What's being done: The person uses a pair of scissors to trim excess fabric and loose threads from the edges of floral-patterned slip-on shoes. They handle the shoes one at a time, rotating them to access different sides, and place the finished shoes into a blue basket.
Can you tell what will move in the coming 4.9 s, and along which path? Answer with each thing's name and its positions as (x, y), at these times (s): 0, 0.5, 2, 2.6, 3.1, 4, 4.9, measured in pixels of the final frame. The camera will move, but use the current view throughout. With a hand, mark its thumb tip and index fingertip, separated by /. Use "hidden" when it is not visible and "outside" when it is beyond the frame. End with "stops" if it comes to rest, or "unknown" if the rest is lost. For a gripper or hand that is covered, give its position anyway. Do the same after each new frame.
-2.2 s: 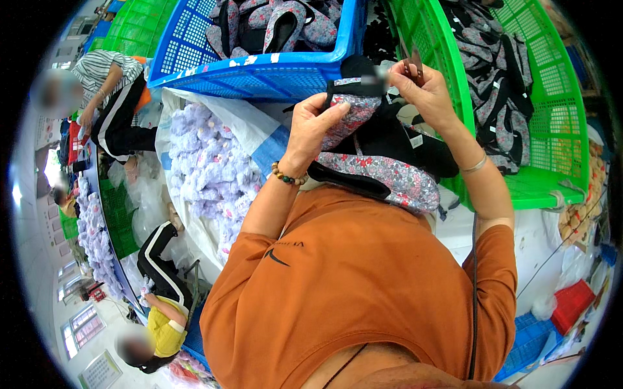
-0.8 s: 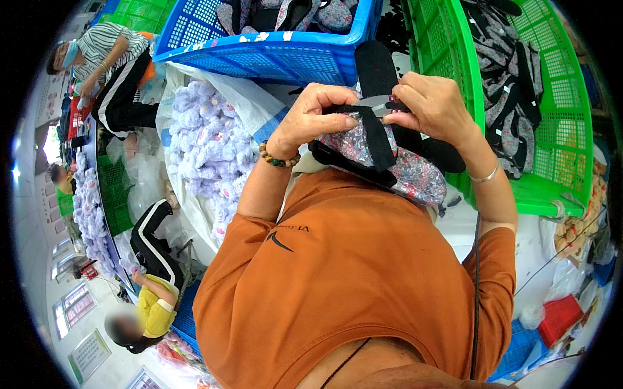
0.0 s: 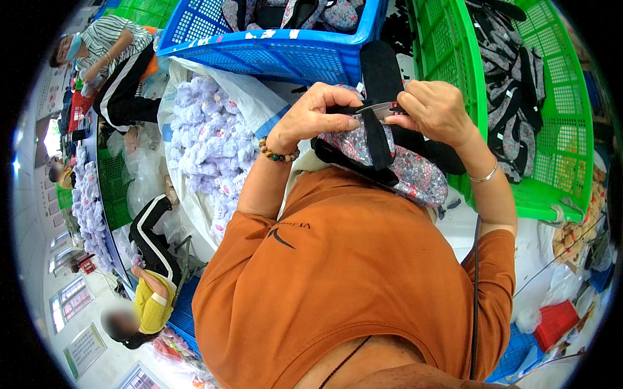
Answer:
floral slip-on shoe with black sole: (358, 137) (356, 127) (361, 97) (397, 87) (394, 95) (377, 114) (359, 111)
thread snip scissors: (386, 109) (387, 111) (409, 86) (463, 47) (456, 48) (437, 63) (424, 84)
left hand: (356, 126)/(363, 119) (355, 114)/(359, 107) (307, 59)/(350, 70) (361, 102)/(371, 97) (370, 115)/(376, 110) (339, 163)/(337, 153) (334, 149)/(326, 131)
right hand: (388, 119)/(414, 109) (389, 124)/(398, 104) (388, 118)/(387, 63) (456, 48)/(446, 51) (452, 45)/(449, 56) (422, 114)/(410, 69) (402, 137)/(406, 99)

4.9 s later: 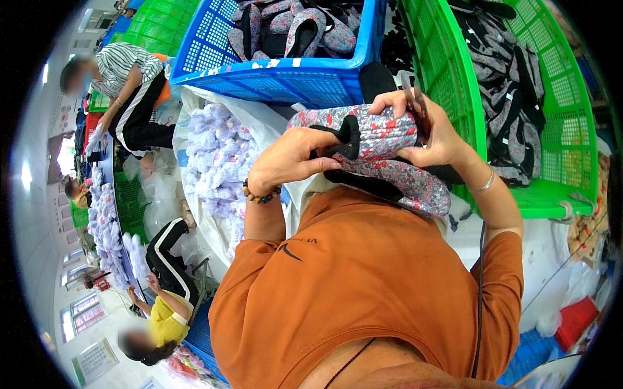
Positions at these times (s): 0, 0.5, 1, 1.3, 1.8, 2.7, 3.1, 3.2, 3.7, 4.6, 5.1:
floral slip-on shoe with black sole: (358, 132) (332, 99) (331, 97) (329, 102) (342, 120) (321, 128) (348, 131) (349, 130) (347, 129) (334, 128) (337, 128)
thread snip scissors: (414, 101) (391, 170) (412, 92) (409, 85) (423, 73) (433, 68) (412, 81) (413, 79) (414, 78) (397, 95) (413, 79)
left hand: (339, 169)/(331, 153) (335, 134)/(338, 99) (324, 114)/(323, 89) (326, 140)/(330, 112) (314, 140)/(338, 130) (294, 131)/(325, 106) (330, 135)/(344, 115) (330, 135)/(344, 118) (330, 131)/(344, 117) (304, 119)/(342, 105) (310, 118)/(343, 107)
right hand: (398, 153)/(398, 118) (387, 168)/(382, 153) (395, 107)/(395, 106) (396, 103)/(394, 103) (398, 96)/(402, 68) (415, 72)/(415, 83) (393, 97)/(400, 96) (399, 90)/(400, 91) (396, 92)/(397, 94) (391, 101)/(396, 100) (406, 86)/(406, 92)

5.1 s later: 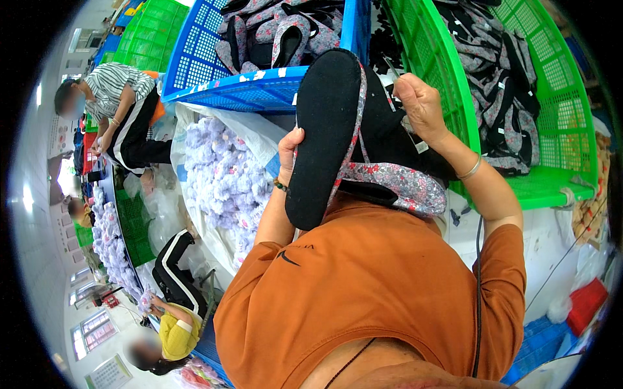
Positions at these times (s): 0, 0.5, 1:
floral slip-on shoe with black sole: (326, 136) (328, 133) (333, 103)
thread snip scissors: (398, 80) (383, 100) (393, 105)
left hand: (298, 129)/(331, 114) (330, 147)/(331, 132) (309, 81)/(311, 79)
right hand: (391, 88)/(393, 93) (376, 114)/(388, 105) (375, 113)/(381, 100)

